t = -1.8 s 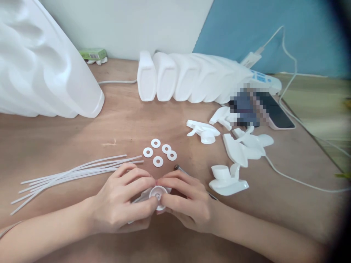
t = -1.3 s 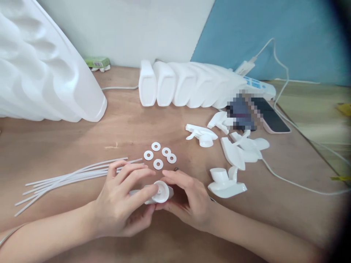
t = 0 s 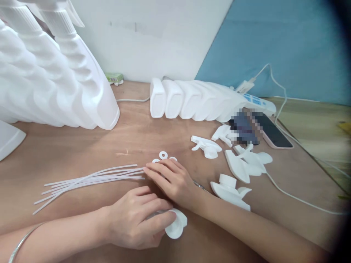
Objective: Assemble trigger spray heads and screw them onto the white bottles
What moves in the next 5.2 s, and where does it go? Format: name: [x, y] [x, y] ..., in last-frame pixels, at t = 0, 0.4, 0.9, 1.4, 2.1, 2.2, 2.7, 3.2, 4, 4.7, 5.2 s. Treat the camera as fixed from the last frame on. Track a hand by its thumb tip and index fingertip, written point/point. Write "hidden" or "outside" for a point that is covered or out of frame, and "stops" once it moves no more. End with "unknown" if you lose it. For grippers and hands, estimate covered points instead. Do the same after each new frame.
white trigger spray head: [170, 221] [169, 215] [155, 183] [152, 177] [151, 178] [151, 179] [149, 177] [156, 177] [155, 175] [153, 178] [151, 179]
thin white dip tube: hidden [93, 182] [249, 146] [208, 120] [250, 155] [193, 126] [164, 213] [177, 117] [185, 109] [110, 205] [108, 169]
left hand: [160, 220]/[174, 218] [159, 216]/[175, 210] [152, 189]/[159, 178] [150, 182]/[155, 169] [150, 181]/[156, 169] [150, 182]/[157, 171] [151, 181]/[155, 169] [154, 181]/[157, 173] [151, 179]/[155, 171] [152, 180]/[156, 174] [153, 182]/[159, 176]
right hand: [155, 174]/[146, 170] [158, 168]/[150, 168] [164, 162]/[164, 161] [167, 166]/[165, 167] [165, 169]/[163, 169] [162, 171]/[160, 170] [162, 170]/[158, 175] [161, 162]/[158, 161] [162, 163]/[161, 167] [163, 170]/[160, 177] [161, 176]/[161, 179]

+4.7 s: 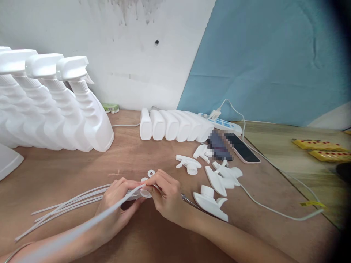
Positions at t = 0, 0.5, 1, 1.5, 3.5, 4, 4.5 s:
white trigger spray head: [140, 194] [139, 195] [138, 194] [139, 193] [133, 191] [104, 187] [110, 181]
thin white dip tube: [101, 216] [102, 184] [131, 161] [145, 155] [176, 153] [168, 170] hidden
white plastic bottle: [145, 125] [145, 125] [145, 125] [145, 125] hidden hidden [192, 177]
left hand: [140, 196]/[143, 189] [141, 197]/[145, 191] [140, 196]/[142, 191] [136, 197]/[139, 190] [138, 193]/[141, 186] [112, 187]/[105, 166] [118, 180]/[110, 161]
right hand: [147, 184]/[145, 191] [145, 189]/[146, 193] [142, 188]/[145, 192] [141, 128]/[150, 117] unknown

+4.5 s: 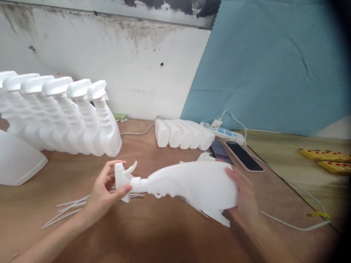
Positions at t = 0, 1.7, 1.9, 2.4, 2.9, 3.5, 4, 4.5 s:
white plastic bottle: [195, 183] [195, 178] [189, 176] [189, 184] [188, 182] [196, 189] [201, 195] hidden
left hand: [131, 179]/[123, 164] [127, 177]/[126, 170] [127, 177]/[126, 168] [127, 177]/[124, 168] [127, 176]/[124, 167] [127, 175]/[126, 173] [130, 179]/[127, 173] [132, 185]/[129, 177]
right hand: [227, 165]/[221, 160] [215, 186]/[224, 192] [230, 190]/[223, 185] [213, 191]/[219, 183] [217, 191]/[217, 177] [212, 192]/[218, 189] [215, 191]/[221, 175] unknown

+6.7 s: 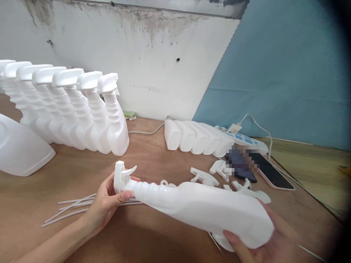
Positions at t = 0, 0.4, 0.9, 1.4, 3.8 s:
white trigger spray head: [122, 178] [120, 178] [120, 177] [120, 176] [148, 160]
white plastic bottle: [208, 208] [197, 202] [197, 199] [204, 211] [164, 237]
left hand: [133, 189]/[134, 177] [133, 188]/[133, 176] [131, 184]/[130, 171] [132, 185]/[131, 173] [177, 177]/[149, 187]
right hand: [222, 222]/[244, 195] [240, 219]/[242, 191] [238, 217]/[234, 196] [239, 220]/[237, 219] [178, 224]/[160, 217]

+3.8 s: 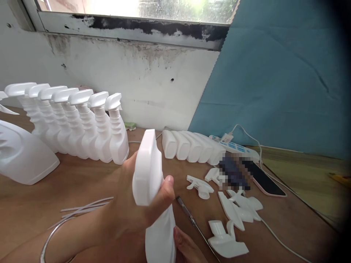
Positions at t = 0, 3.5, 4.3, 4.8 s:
white trigger spray head: [200, 187] [200, 187] [199, 185] [203, 176]
left hand: [169, 177]/[147, 184] [78, 181]/[62, 171] [154, 198]/[158, 196] [153, 200]/[157, 205]
right hand: [174, 228]/[159, 224] [167, 260]/[160, 230] [205, 195]/[204, 180] [198, 187]/[207, 178]

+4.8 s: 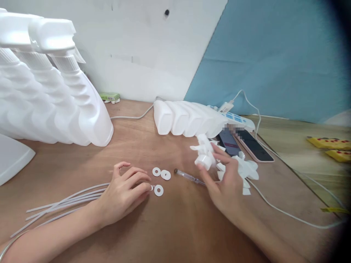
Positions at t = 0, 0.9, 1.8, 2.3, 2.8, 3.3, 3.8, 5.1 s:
white trigger spray head: [205, 152] [147, 173] [151, 178] [152, 190] [153, 186] [150, 188] [150, 189] [149, 177]
white ring gasket: [150, 188] hidden hidden [132, 201] [149, 189] [150, 190] [150, 191] [149, 177]
left hand: [146, 185]/[151, 190] [145, 183]/[140, 180] [151, 205]/[148, 179] [148, 202]/[150, 197] [147, 196]/[150, 191] [145, 196]/[152, 195] [143, 198]/[151, 197] [144, 187]/[148, 175]
right hand: [199, 165]/[209, 154] [148, 190]/[148, 165] [157, 188]/[149, 174] [149, 215]/[150, 180] [152, 207]/[155, 183] [152, 199]/[150, 195] [150, 201]/[149, 194] [150, 186]/[150, 176]

